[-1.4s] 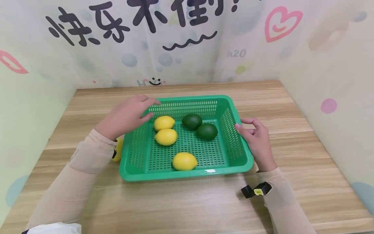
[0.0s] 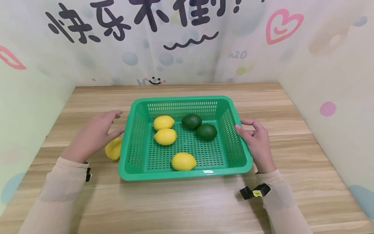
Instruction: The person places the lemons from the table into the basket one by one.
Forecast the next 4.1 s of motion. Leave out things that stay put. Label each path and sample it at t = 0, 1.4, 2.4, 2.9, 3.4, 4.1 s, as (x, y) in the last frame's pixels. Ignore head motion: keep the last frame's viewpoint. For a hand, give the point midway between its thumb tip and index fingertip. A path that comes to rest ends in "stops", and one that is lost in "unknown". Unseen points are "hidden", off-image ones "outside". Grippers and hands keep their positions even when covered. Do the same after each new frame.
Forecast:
yellow lemon: (115, 149) (115, 149) (109, 143) (104, 138) (102, 136) (108, 127)
left hand: (123, 120) (118, 146) (112, 141) (106, 135) (104, 134) (110, 125)

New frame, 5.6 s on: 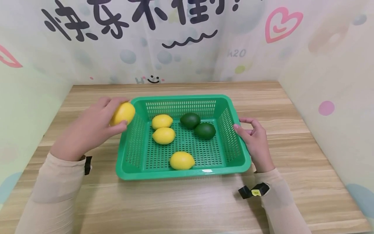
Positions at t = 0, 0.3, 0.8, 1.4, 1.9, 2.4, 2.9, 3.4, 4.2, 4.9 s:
yellow lemon: (123, 114) (127, 112) (134, 111) (143, 108) (151, 107) (160, 112) (171, 116) (175, 119) (186, 127) (191, 131)
left hand: (127, 113) (131, 110) (137, 110) (147, 106) (155, 106) (163, 112) (174, 117) (177, 120) (186, 131) (193, 135)

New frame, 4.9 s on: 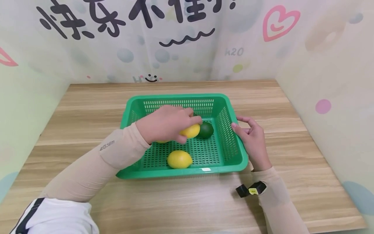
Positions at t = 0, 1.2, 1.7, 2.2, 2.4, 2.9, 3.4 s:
yellow lemon: (189, 129) (201, 145) (202, 147) (203, 150) stops
left hand: (191, 133) (202, 146) (205, 148) (206, 153) (205, 154) (206, 153) (206, 151)

